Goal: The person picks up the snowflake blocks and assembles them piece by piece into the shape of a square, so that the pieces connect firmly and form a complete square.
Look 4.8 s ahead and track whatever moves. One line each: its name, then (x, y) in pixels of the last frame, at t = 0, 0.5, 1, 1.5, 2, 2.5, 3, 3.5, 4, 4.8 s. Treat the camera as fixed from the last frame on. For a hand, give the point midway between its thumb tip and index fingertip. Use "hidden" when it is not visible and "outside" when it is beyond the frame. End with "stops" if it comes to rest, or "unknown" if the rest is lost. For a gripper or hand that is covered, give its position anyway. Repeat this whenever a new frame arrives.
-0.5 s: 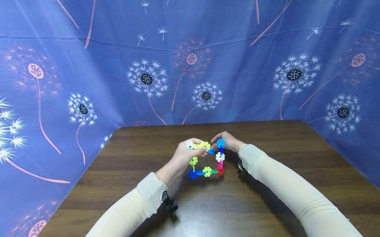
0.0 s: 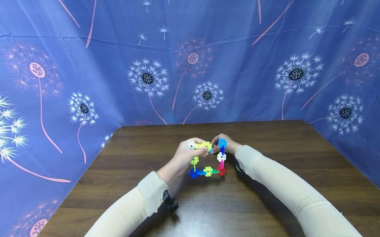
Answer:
multicolored snowflake block square frame: (208, 159) (207, 159) (207, 159) (207, 157) (207, 155) (207, 154) (206, 155) (204, 152) stops
light blue snowflake block: (212, 150) (214, 145) (215, 136) (214, 137) (214, 140) (212, 141) (211, 141) (209, 139) stops
left hand: (210, 147) (210, 148) (211, 148) (210, 146) (210, 144) (209, 143) stops
right hand: (215, 151) (216, 147) (218, 138) (217, 136) (216, 140) (215, 141) (213, 141) (216, 136) (221, 140) (221, 141)

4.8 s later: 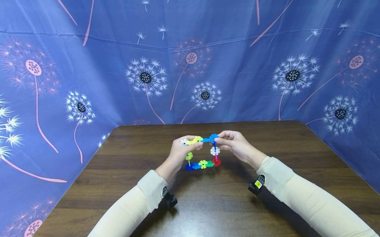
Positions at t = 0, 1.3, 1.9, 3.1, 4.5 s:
multicolored snowflake block square frame: (201, 153) (204, 154) (208, 148) (208, 143) (208, 148)
light blue snowflake block: (206, 140) (209, 141) (214, 135) (214, 131) (213, 140)
left hand: (205, 141) (209, 142) (204, 143) (200, 147) (200, 151)
right hand: (220, 140) (221, 142) (225, 135) (225, 135) (223, 142)

